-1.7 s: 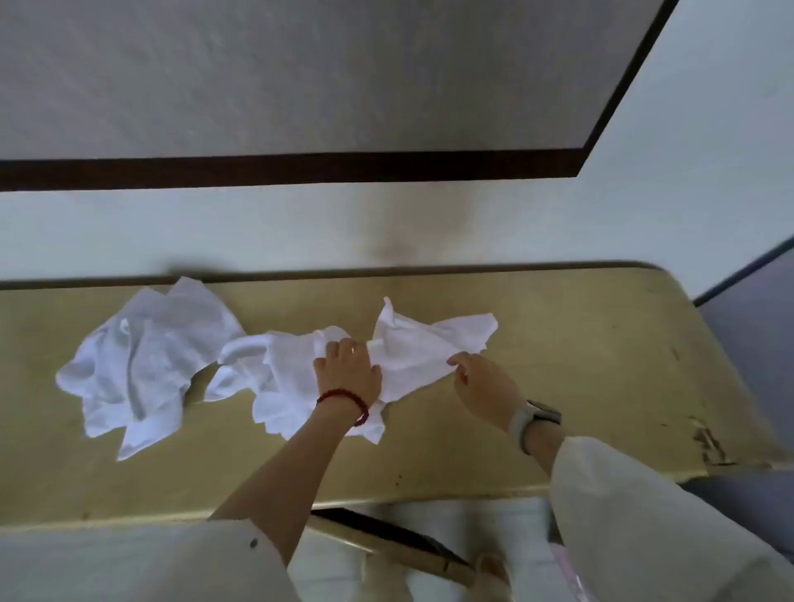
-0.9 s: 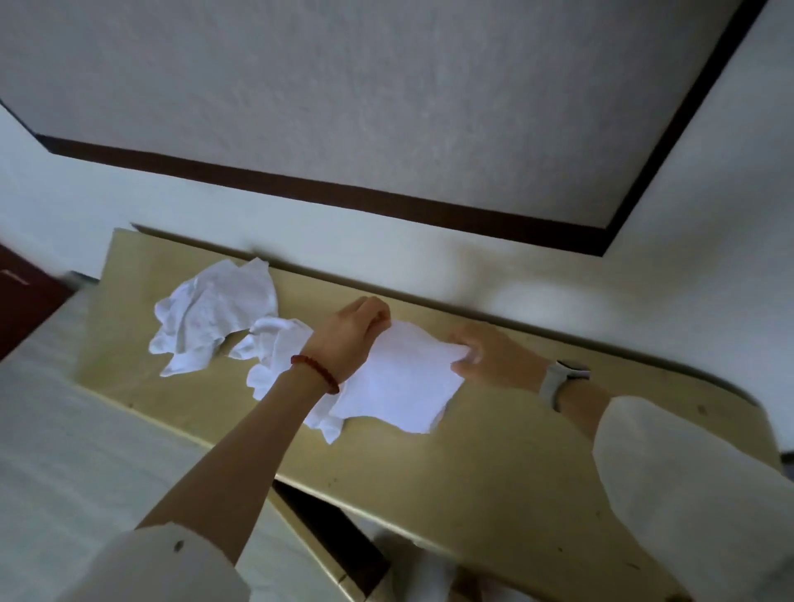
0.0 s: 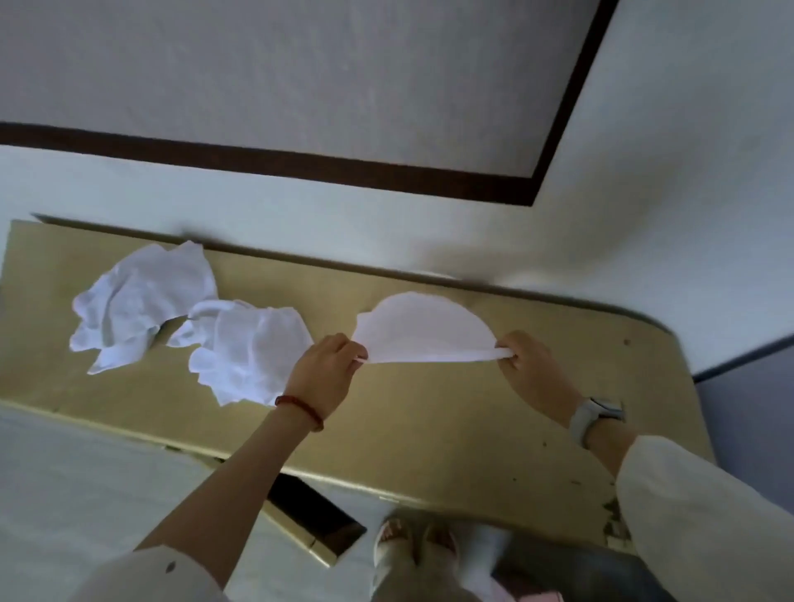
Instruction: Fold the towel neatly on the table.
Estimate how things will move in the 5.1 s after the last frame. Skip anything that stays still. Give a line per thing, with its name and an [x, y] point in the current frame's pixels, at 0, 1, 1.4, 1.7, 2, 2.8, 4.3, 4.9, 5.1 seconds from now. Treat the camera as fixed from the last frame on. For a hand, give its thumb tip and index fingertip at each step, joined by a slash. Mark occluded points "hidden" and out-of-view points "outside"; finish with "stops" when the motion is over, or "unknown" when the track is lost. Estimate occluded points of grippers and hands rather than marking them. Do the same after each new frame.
white square towel: [426, 333] [429, 378] [429, 375] [429, 374] [429, 374] [426, 374] [430, 372] [413, 390] [415, 392]
left hand: [354, 360]/[360, 360] [362, 346]/[365, 342] [365, 343]/[368, 339] [363, 342]/[367, 342] [363, 341]/[367, 341] [362, 343]/[362, 347] [377, 397]/[359, 384] [354, 390]/[342, 378] [354, 393]/[343, 377]
right hand: [502, 353]/[497, 352] [492, 342]/[487, 342] [490, 338]/[485, 340] [491, 338]/[486, 340] [492, 337]/[487, 342] [491, 341]/[488, 345] [393, 353]/[384, 339] [369, 336]/[375, 334] [368, 333]/[367, 331]

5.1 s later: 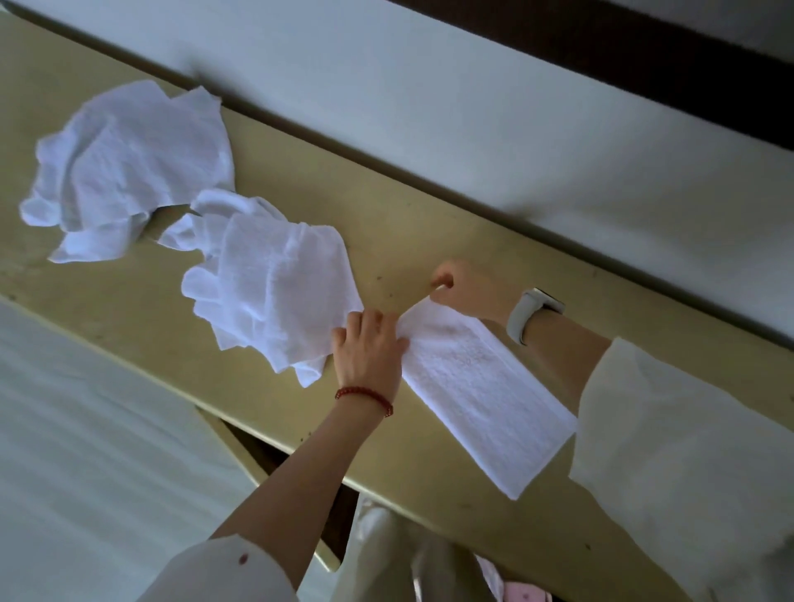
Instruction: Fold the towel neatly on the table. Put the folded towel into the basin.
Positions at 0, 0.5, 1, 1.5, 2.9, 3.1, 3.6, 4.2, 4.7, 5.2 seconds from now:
white square towel: [484, 392] [486, 386] [467, 348] [464, 354] [467, 358] [468, 359] [467, 357] [455, 358] [473, 356] [475, 359]
left hand: [398, 366]/[387, 344] [413, 330]/[394, 318] [398, 303]/[398, 303] [449, 403]/[443, 400] [457, 413]/[460, 415] [457, 418]/[462, 415] [455, 421]/[461, 421] [456, 385]/[414, 354] [420, 350]/[402, 325] [430, 342]/[415, 319]
right hand: [435, 292]/[432, 286] [466, 285]/[454, 284] [476, 266]/[467, 265] [514, 352]/[508, 352] [533, 375]/[530, 374] [533, 375]/[529, 375] [540, 374]/[528, 375] [466, 347]/[447, 320] [491, 300]/[477, 279] [481, 308]/[468, 304]

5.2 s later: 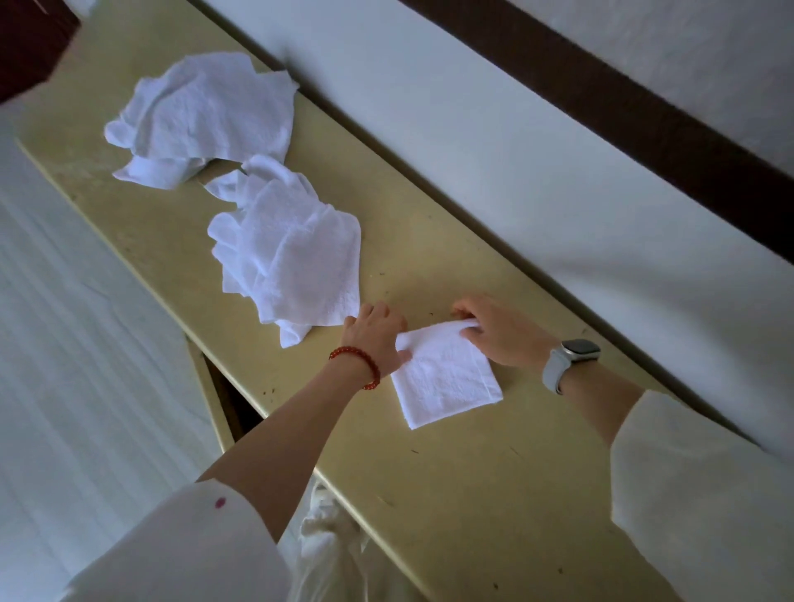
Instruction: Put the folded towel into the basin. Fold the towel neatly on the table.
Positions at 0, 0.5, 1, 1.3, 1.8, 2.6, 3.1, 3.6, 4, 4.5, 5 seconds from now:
white square towel: [444, 372] [11, 369] hidden hidden hidden hidden outside outside outside outside hidden
left hand: [409, 343]/[403, 319] [21, 337]/[32, 323] unknown
right hand: [464, 326]/[454, 319] [143, 301]/[137, 315] unknown

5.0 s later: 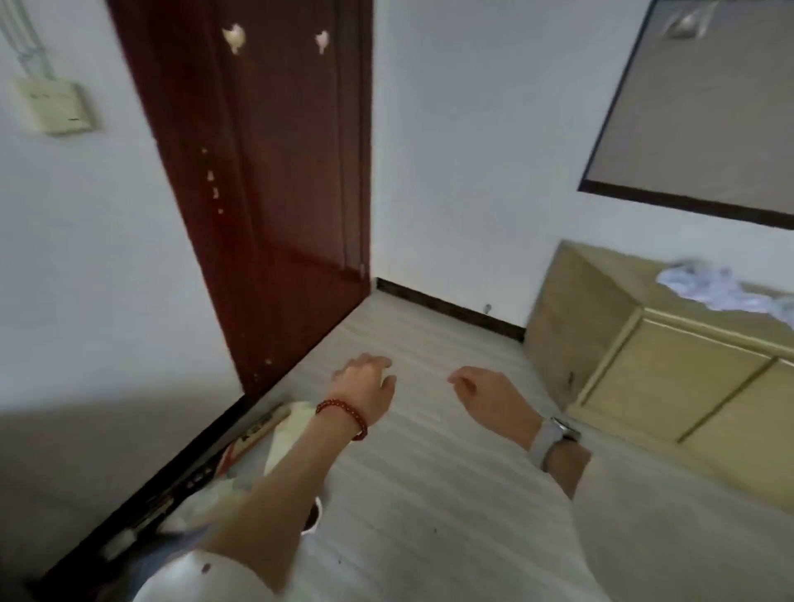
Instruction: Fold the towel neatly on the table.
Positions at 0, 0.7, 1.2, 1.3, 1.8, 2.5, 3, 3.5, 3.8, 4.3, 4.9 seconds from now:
left hand: [393, 372]/[390, 357] outside outside outside outside outside outside outside outside outside outside
right hand: [457, 378]/[446, 378] outside outside outside outside outside outside outside outside outside outside

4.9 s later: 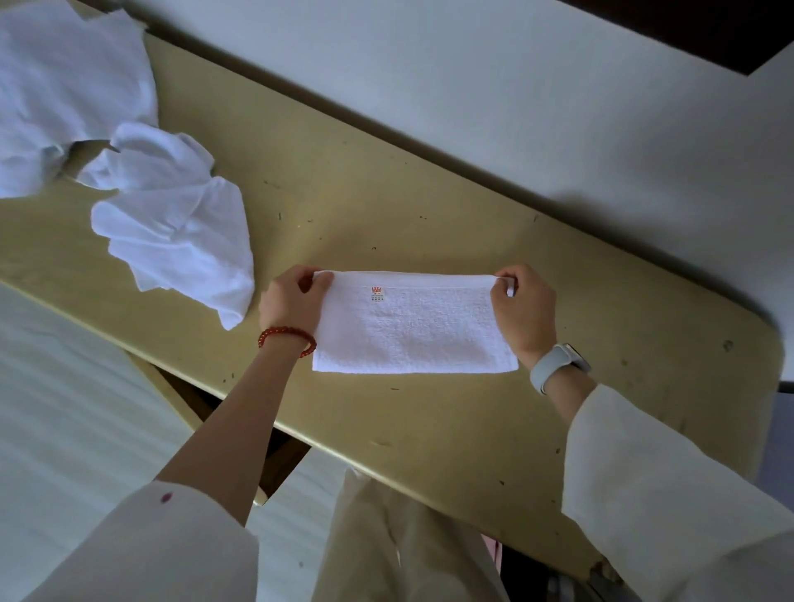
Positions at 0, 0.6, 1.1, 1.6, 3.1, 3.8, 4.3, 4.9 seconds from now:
white square towel: [414, 323] [411, 319] [408, 321] [408, 321] [405, 339] [380, 319] [368, 320] [368, 324]
left hand: [322, 269]/[323, 274] [312, 269]/[296, 254] [388, 329]/[383, 290] [336, 336]/[310, 313] [307, 306]/[302, 301] [335, 324]/[338, 321] [368, 374]/[364, 370] [363, 385]/[369, 357]
right hand: [508, 280]/[497, 278] [501, 271]/[504, 267] [431, 316]/[423, 283] [466, 304]/[459, 270] [359, 258]/[351, 251] [413, 267]/[402, 270] [435, 329]/[427, 329] [433, 332]/[426, 330]

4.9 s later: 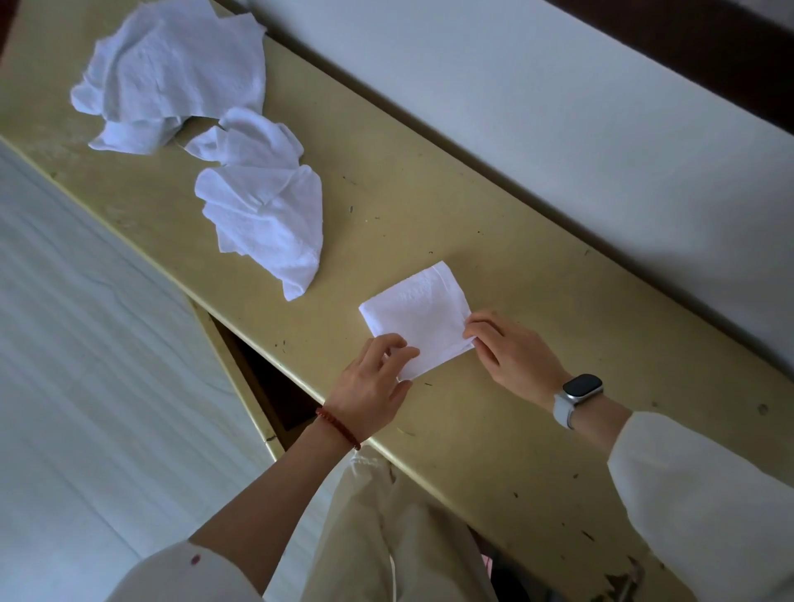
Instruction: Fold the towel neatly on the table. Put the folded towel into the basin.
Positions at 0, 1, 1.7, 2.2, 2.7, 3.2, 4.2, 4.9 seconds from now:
white square towel: [418, 319] [420, 315] [421, 314] [420, 313] [416, 313] [425, 316] [145, 186] outside
left hand: [404, 374]/[414, 349] [379, 353]/[396, 350] [354, 315]/[359, 287] [354, 291]/[364, 286] [405, 342]/[392, 309] [388, 313]/[378, 293] [122, 178]/[127, 183] unknown
right hand: [477, 337]/[470, 335] [482, 347]/[468, 342] [427, 367]/[410, 334] [424, 373]/[404, 334] [440, 323]/[435, 291] [453, 276]/[447, 250] [233, 178]/[206, 245] unknown

